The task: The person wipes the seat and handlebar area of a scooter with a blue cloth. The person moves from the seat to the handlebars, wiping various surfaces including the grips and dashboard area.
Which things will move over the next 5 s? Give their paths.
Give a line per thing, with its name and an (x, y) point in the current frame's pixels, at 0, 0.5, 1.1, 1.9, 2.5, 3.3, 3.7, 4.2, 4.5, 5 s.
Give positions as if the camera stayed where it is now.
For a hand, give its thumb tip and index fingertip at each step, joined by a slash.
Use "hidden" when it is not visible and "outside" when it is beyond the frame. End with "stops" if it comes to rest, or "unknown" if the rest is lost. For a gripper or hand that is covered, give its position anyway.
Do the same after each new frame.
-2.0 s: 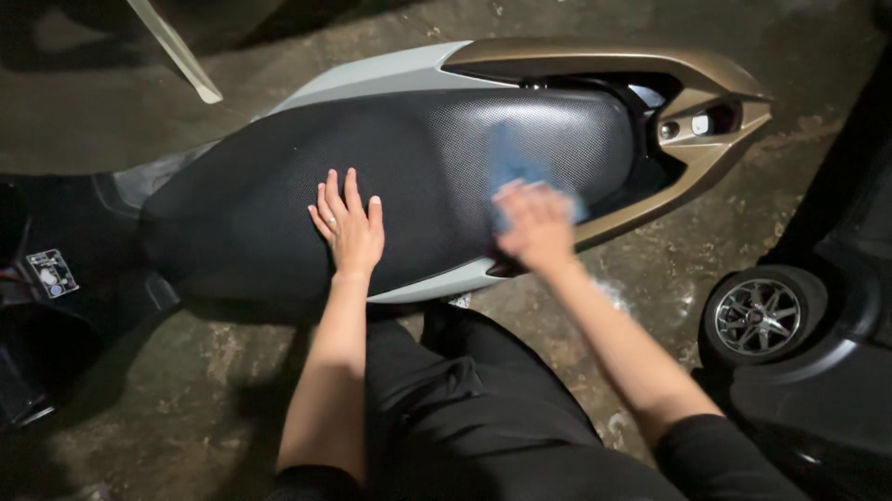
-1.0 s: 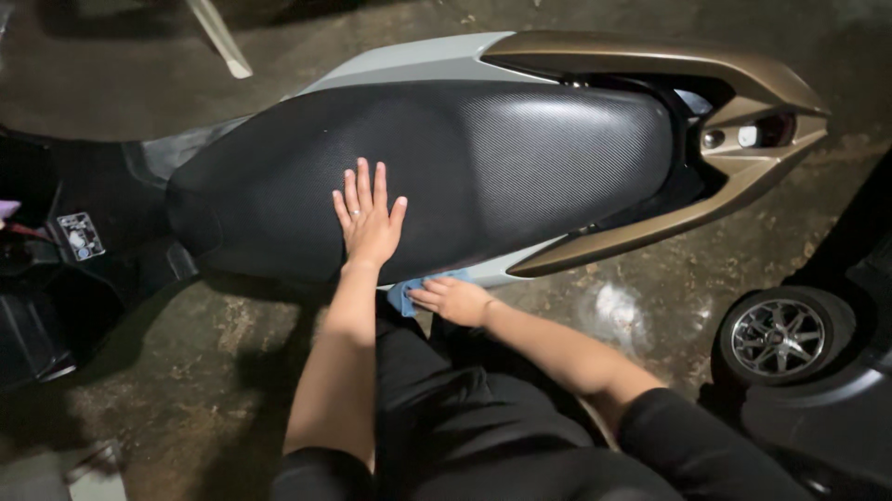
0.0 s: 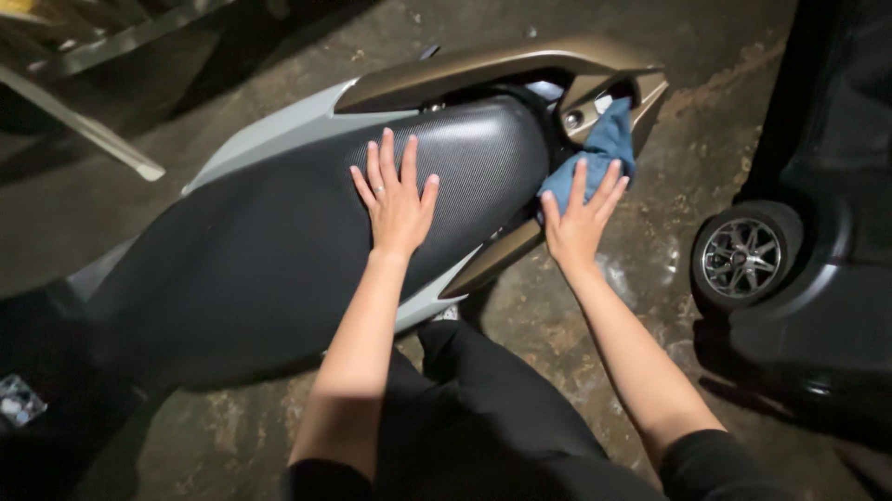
blue cloth: (592, 156) (652, 93) (613, 71) (315, 100) (337, 159) (370, 211) (397, 164) (295, 176) (172, 241) (201, 366)
left hand: (433, 181)/(409, 141) (440, 180)/(420, 141) (337, 193)/(304, 159) (320, 206)/(293, 168) (316, 202)/(289, 164) (294, 221)/(260, 192) (122, 324)/(78, 322) (132, 341)/(88, 336) (134, 351)/(106, 338) (56, 382)/(34, 375)
right hand: (545, 196)/(581, 161) (563, 83)/(594, 43) (604, 76)/(630, 51) (279, 133)/(255, 94) (336, 201)/(345, 159) (344, 257)/(315, 224) (376, 181)/(381, 146) (232, 173)/(250, 168) (119, 269)/(130, 250) (195, 419)/(196, 403)

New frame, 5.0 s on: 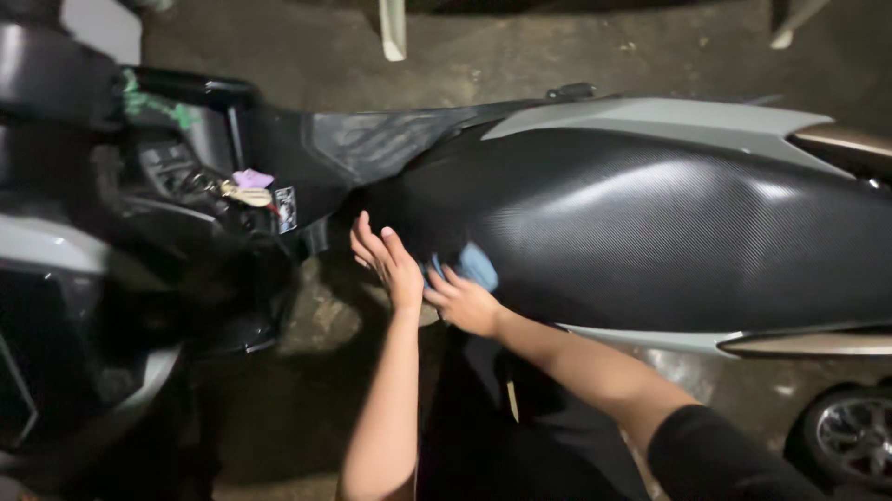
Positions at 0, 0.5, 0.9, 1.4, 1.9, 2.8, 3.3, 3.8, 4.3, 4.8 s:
blue cloth: (464, 270) (783, 243) (584, 181) (803, 248) (694, 288) (816, 156) (744, 132) (776, 136) (551, 120) (756, 133)
left hand: (387, 230)/(364, 213) (491, 225)/(466, 191) (482, 222)/(468, 193) (580, 230)/(570, 193) (677, 210)/(675, 171) (655, 193)/(657, 156) (648, 195)/(647, 157) (558, 181)/(554, 152) (540, 168)/(525, 144) (532, 166)/(521, 138)
right hand: (445, 315)/(445, 301) (746, 249)/(782, 231) (534, 190)/(547, 156) (769, 249)/(797, 222) (680, 301)/(677, 275) (770, 174)/(791, 141) (730, 146)/(746, 127) (756, 149)/(777, 126) (534, 141)/(530, 116) (738, 143)/(746, 124)

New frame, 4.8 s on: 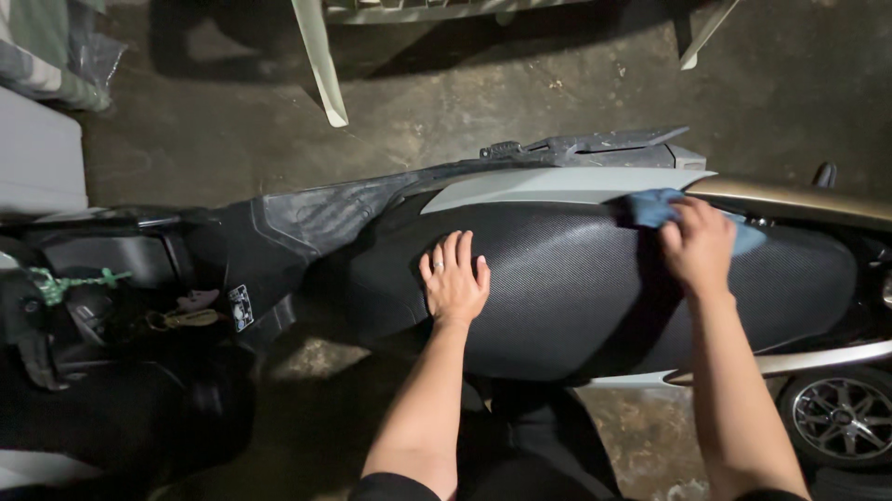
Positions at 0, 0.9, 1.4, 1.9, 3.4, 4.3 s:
blue cloth: (680, 216) (733, 230) (532, 275) (711, 278) (785, 222) outside
left hand: (481, 259)/(466, 232) (485, 261)/(473, 234) (484, 257)/(475, 233) (485, 254)/(477, 230) (631, 239)/(619, 207) (632, 235)/(619, 206)
right hand: (665, 225)/(670, 206) (698, 231)/(710, 224) (500, 297)/(505, 272) (673, 279)/(709, 264) (762, 229)/(776, 211) (883, 305)/(890, 294)

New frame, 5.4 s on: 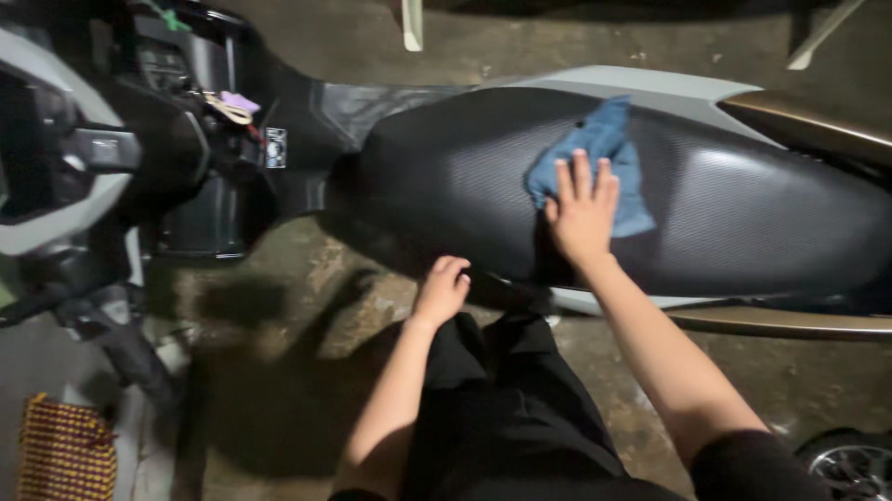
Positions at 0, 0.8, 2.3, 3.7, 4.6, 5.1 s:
blue cloth: (594, 170) (467, 174) (825, 204) (805, 125) (545, 92) (453, 129)
left hand: (465, 277)/(465, 264) (362, 289)/(362, 272) (559, 170)/(530, 127) (561, 161)/(538, 123) (420, 142)/(402, 119) (340, 177)/(323, 165)
right hand: (549, 201)/(561, 162) (433, 209)/(433, 167) (803, 251)/(833, 232) (777, 138)/(806, 115) (522, 109)/(534, 88) (459, 170)/(458, 140)

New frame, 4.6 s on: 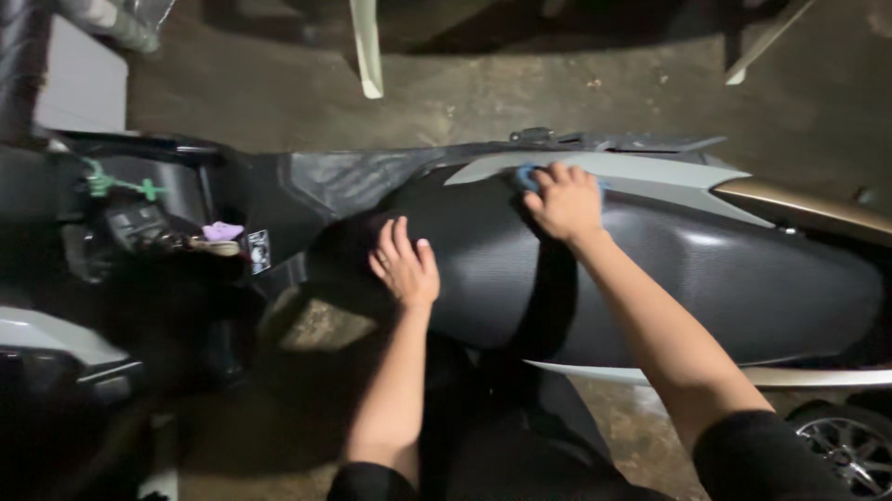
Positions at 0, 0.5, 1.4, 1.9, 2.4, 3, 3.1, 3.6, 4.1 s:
blue cloth: (549, 180) (462, 230) (599, 257) (630, 182) (611, 218) (520, 277) (487, 274) (4, 487) (31, 492)
left hand: (424, 240)/(400, 218) (340, 288)/(316, 273) (451, 240)/(436, 211) (499, 219)/(489, 192) (488, 228)/(473, 202) (411, 344)/(404, 328) (347, 381)/(336, 365) outside outside
right hand: (527, 198)/(537, 174) (474, 274)/(468, 241) (573, 287)/(572, 258) (590, 188)/(606, 180) (594, 255)/(596, 217) (515, 303)/(499, 285) (480, 301)/(462, 285) outside outside

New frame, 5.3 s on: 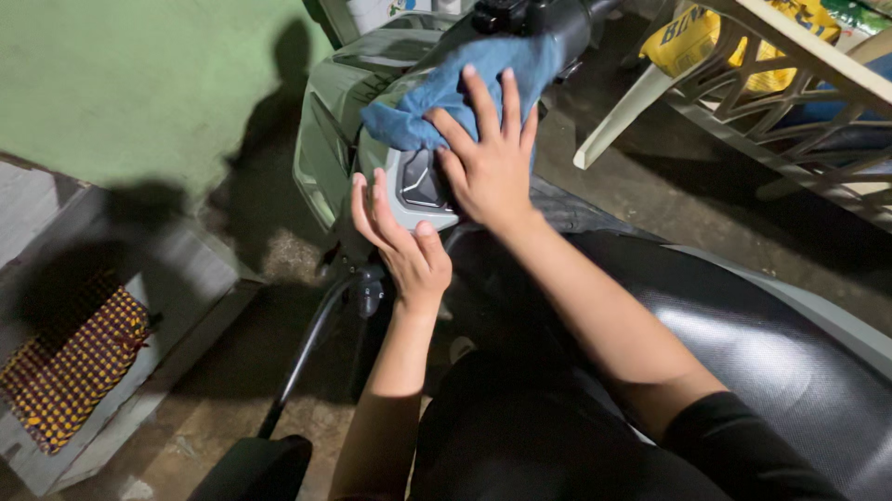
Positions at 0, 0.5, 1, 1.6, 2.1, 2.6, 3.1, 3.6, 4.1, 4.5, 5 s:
blue cloth: (460, 95) (487, 81) (516, 163) (705, 284) (727, 311) (814, 332) (828, 369) (839, 322) (691, 263) outside outside
left hand: (421, 218)/(373, 183) (429, 219)/(377, 185) (510, 182)/(496, 142) (675, 233)/(682, 196) (698, 275)/(704, 244) (676, 294)/(677, 268) (666, 268)/(665, 248) (668, 276)/(669, 255) (811, 145)/(827, 129) outside outside
right hand: (443, 155)/(434, 116) (453, 138)/(452, 87) (514, 207)/(513, 166) (676, 304)/(690, 273) (675, 325)/(692, 300) (760, 325)/(783, 299) (805, 401)/(801, 359) (790, 316)/(815, 301) (692, 280)/(683, 252) outside outside

